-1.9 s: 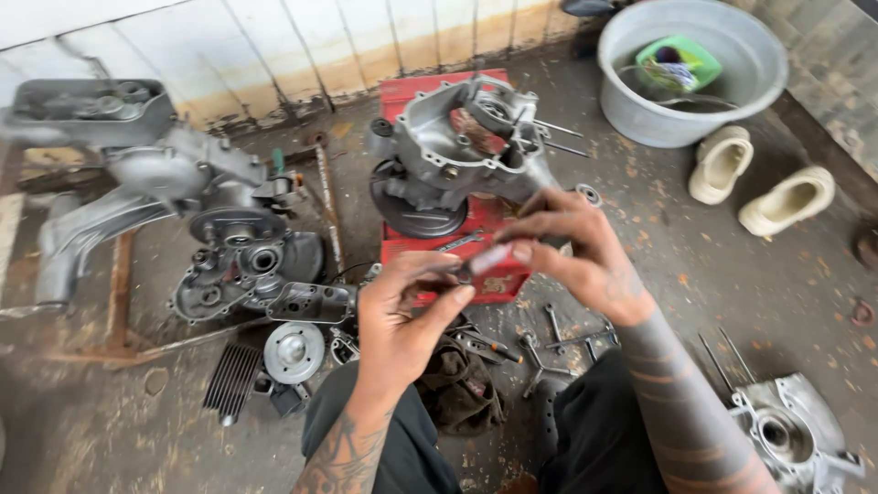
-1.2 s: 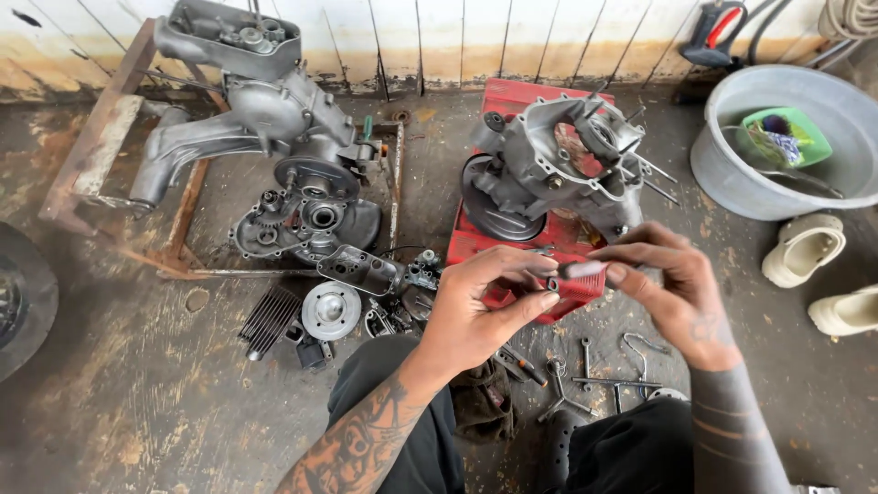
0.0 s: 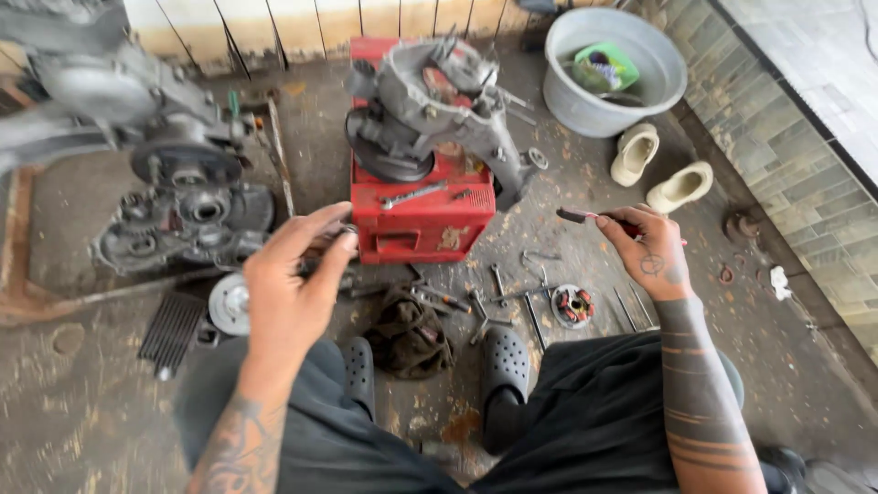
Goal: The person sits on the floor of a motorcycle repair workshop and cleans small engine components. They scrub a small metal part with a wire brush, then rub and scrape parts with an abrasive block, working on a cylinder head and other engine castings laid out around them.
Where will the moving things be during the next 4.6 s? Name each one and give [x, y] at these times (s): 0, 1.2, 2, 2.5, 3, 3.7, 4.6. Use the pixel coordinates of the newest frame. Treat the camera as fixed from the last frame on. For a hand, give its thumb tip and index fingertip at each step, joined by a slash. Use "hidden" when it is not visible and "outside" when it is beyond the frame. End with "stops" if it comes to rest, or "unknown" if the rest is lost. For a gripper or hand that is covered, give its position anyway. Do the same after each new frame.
red-handled wire brush: [610, 222] [513, 293] [531, 317] [530, 318] [527, 320] [438, 303] [408, 342]
small cylindrical metal part: [344, 229] [201, 291] [202, 307] [204, 310] [278, 317] [326, 322] [334, 314]
left hand: [351, 238]/[348, 210] [210, 299]/[207, 275] [202, 314]/[194, 305] [206, 317]/[198, 307] unknown
right hand: [600, 220]/[603, 220] [506, 302]/[505, 294] [516, 325]/[522, 317] [516, 328]/[523, 317] [516, 328]/[527, 328] [438, 314]/[431, 298] [410, 351]/[414, 336]

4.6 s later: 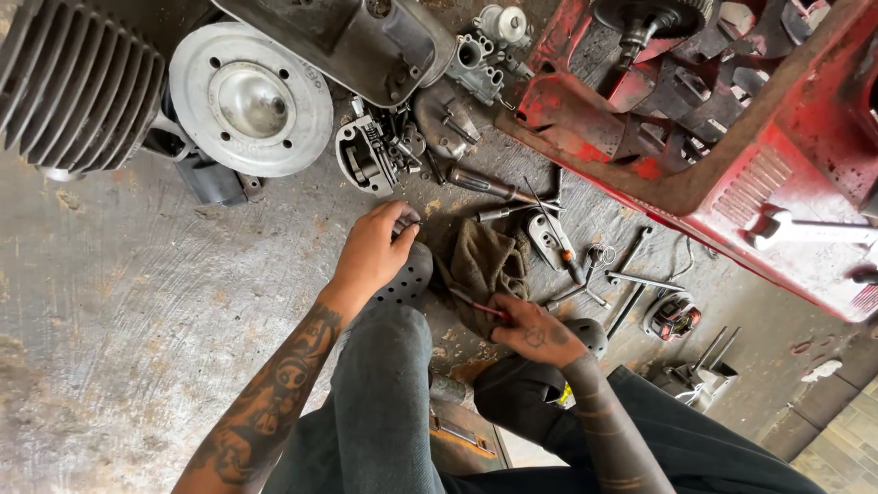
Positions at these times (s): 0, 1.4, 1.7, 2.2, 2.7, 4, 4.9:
red-handled wire brush: [487, 309] [553, 341] [541, 334] [596, 370] [511, 379] outside outside
small cylindrical metal part: [405, 224] hidden hidden hidden hidden hidden [599, 377]
dirty olive-brown rag: [487, 272] [492, 291] [492, 291] [508, 329] [451, 346] [472, 365] [503, 370]
left hand: [416, 228]/[418, 218] [433, 236]/[435, 212] [428, 231]/[430, 209] [502, 364]/[522, 355] [449, 311]/[470, 297] [491, 303]/[499, 281] [600, 409]/[621, 328]
right hand: [490, 333]/[494, 299] [496, 343]/[506, 331] [492, 340]/[502, 328] [545, 353]/[546, 338] [467, 375]/[463, 353] [812, 333]/[814, 336] outside

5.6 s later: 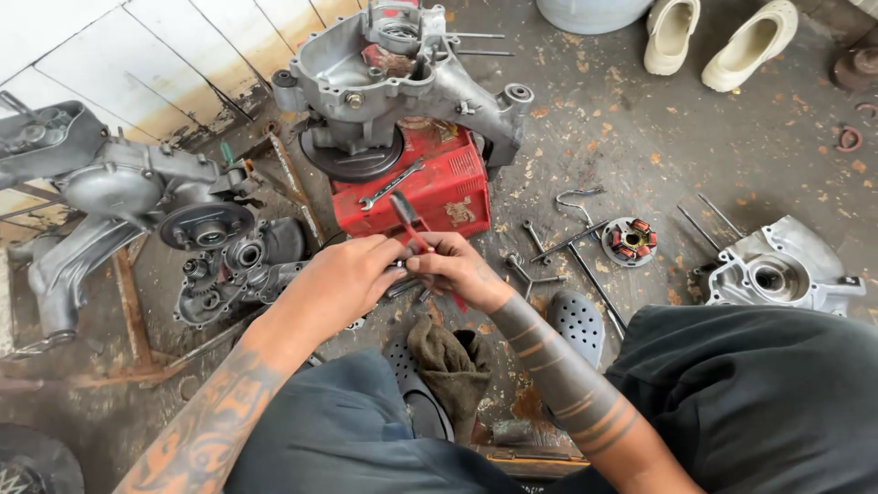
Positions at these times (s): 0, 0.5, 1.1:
red-handled wire brush: [424, 248] [453, 288] [403, 272]
small cylindrical metal part: [399, 261] [361, 251] [411, 214]
left hand: [393, 274]/[395, 257] [360, 266]/[365, 251] [390, 215]/[391, 205]
right hand: [414, 261]/[415, 265] [459, 308]/[464, 304] [428, 239]/[423, 235]

